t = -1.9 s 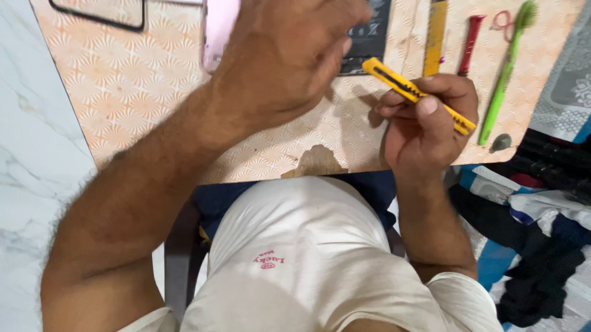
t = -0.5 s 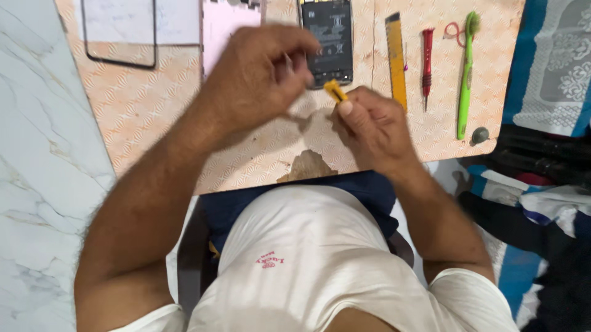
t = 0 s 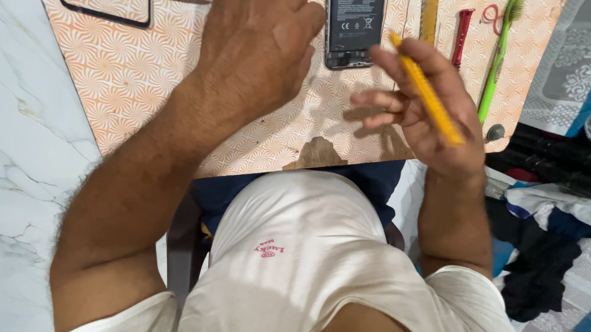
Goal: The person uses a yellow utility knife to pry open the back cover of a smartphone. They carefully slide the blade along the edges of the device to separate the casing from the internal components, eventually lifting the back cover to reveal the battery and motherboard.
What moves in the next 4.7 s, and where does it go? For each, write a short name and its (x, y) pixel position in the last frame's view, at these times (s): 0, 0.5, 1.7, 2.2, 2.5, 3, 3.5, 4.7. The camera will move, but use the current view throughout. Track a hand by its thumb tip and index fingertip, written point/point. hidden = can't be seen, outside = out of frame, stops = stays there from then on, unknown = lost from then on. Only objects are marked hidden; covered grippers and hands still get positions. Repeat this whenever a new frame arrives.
yellow utility knife: (426, 89) (411, 90) (383, 93) (381, 95) (383, 92) (386, 91) (375, 103) (354, 111)
left hand: (305, 45)/(307, 35) (275, 32)/(300, 9) (311, 54)/(320, 25) (311, 53)/(321, 30) (311, 54)/(319, 33) (313, 57)/(322, 33) (313, 56)/(318, 36) (316, 52)/(324, 32)
right hand: (442, 102)/(409, 47) (391, 81)/(389, 70) (358, 77)/(365, 71) (356, 80)/(360, 78) (360, 75)/(361, 72) (367, 75)/(367, 72) (353, 85)/(358, 79) (339, 87)/(344, 80)

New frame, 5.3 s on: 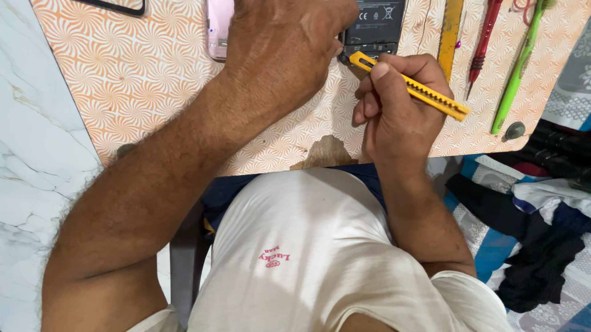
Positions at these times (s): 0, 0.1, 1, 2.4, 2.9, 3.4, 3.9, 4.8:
yellow utility knife: (408, 86) (410, 83) (411, 80) (397, 101) (409, 81) (403, 91) (401, 94) (410, 83)
right hand: (384, 67)/(387, 68) (388, 65)/(390, 65) (388, 63)/(390, 65) (376, 77)/(380, 76) (390, 64)/(389, 65) (385, 71)/(385, 70) (380, 74)/(380, 74) (393, 65)/(390, 64)

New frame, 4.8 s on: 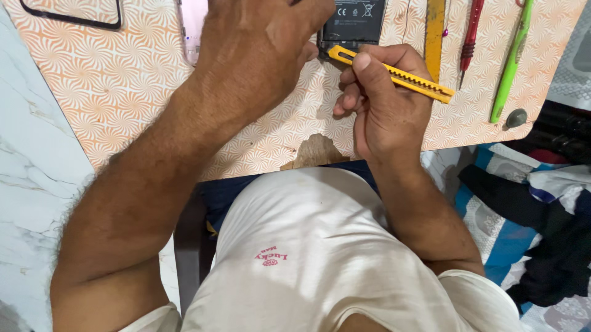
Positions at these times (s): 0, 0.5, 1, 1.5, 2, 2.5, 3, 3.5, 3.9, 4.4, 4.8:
yellow utility knife: (390, 74) (393, 62) (412, 88) (416, 99) (445, 137) (470, 139) (463, 132) (487, 102) (493, 79) (472, 97) (471, 100)
opened smartphone with exposed black battery: (355, 5) (355, 5) (355, 5) (355, 5) (382, 13) (343, 18) outside (315, 103) stops
left hand: (310, 49)/(316, 18) (309, 46)/(308, 35) (303, 46)/outside (309, 33)/outside (363, 52)/(386, 41) (343, 41)/(350, 32) (353, 38)/(358, 13) (384, 97)/(371, 60) (381, 69)/(356, 36) (371, 69)/(345, 53) (374, 69)/(347, 52)
right hand: (370, 57)/(368, 56) (372, 45)/(366, 50) (389, 63)/(392, 65) (387, 82)/(394, 75) (423, 114)/(434, 109) (452, 113)/(465, 109) (447, 115)/(453, 108) (462, 94)/(466, 82) (455, 76)/(467, 57) (433, 80)/(449, 74) (433, 82)/(451, 77)

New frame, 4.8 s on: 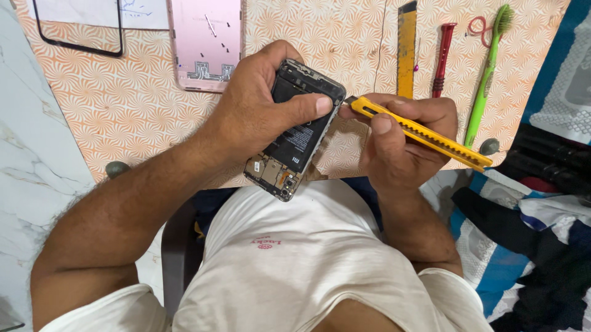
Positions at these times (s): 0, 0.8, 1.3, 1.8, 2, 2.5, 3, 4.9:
yellow utility knife: (420, 133) (405, 138) (407, 107) (406, 103) (403, 101) (399, 101) (400, 92) (361, 95)
opened smartphone with exposed black battery: (295, 130) (297, 122) (303, 113) (306, 114) (305, 113) (306, 111) (306, 110) (289, 108)
left hand: (327, 104)/(306, 88) (334, 97)/(302, 76) (327, 100)/(303, 61) (333, 118)/(324, 57) (332, 120)/(323, 54) (331, 114)/(320, 51) (328, 106)/(322, 62) (230, 27)/outside
right hand: (385, 116)/(403, 111) (375, 111)/(396, 105) (374, 96)/(385, 87) (374, 92)/(382, 87) (371, 90)/(380, 88) (367, 90)/(374, 87) (377, 78)/(378, 76) (350, 91)/(348, 87)

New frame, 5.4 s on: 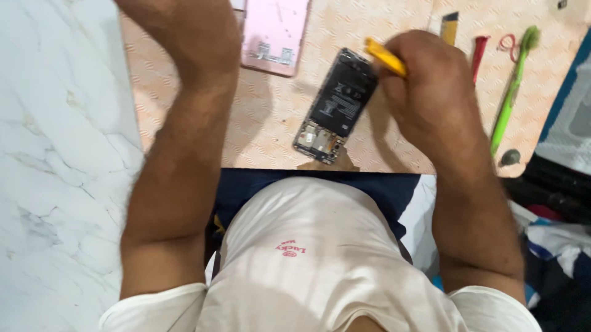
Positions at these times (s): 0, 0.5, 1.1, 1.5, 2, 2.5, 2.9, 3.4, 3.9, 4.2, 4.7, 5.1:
yellow utility knife: (392, 61) (400, 11) (438, 71) (427, 118) (421, 99) (479, 113) (450, 120) (421, 99) (386, 98) (394, 100) (403, 112) (427, 124)
opened smartphone with exposed black battery: (335, 106) (335, 106) (351, 106) (367, 110) (383, 79) (388, 85) (379, 77) (377, 59) stops
right hand: (374, 65)/(380, 59) (377, 30)/(383, 32) (422, 80)/(426, 72) (401, 138)/(422, 92) (377, 123)/(426, 84) (454, 91)/(429, 97) (422, 114)/(420, 109) (418, 106)/(424, 93) (388, 106)/(389, 99) (393, 104)/(399, 103) (398, 141)/(398, 101) (396, 117)/(395, 102)

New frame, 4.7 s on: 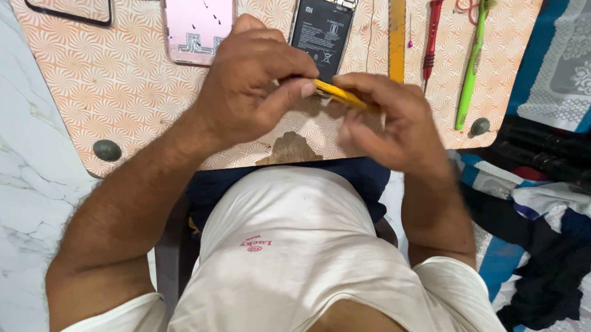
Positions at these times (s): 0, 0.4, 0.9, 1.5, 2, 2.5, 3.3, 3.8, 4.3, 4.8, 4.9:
yellow utility knife: (346, 97) (371, 109) (390, 88) (374, 85) (370, 86) (372, 77) (378, 56) (377, 52) (378, 47) stops
left hand: (315, 88)/(310, 78) (318, 93)/(315, 83) (292, 95)/(293, 69) (283, 87)/(281, 71) (291, 87)/(286, 65) (291, 88)/(288, 64) (289, 82)/(290, 73) (293, 90)/(291, 79) (296, 89)/(295, 80) (292, 82)/(292, 82) (292, 82)/(292, 80)
right hand: (346, 128)/(342, 85) (340, 103)/(337, 86) (359, 85)/(360, 73) (344, 84)/(344, 75) (341, 86)/(340, 76) (345, 77)/(344, 70) (351, 63)/(349, 61) (350, 61)/(347, 57) (351, 57)/(346, 55) (356, 54)/(353, 55) (355, 55)/(353, 54)

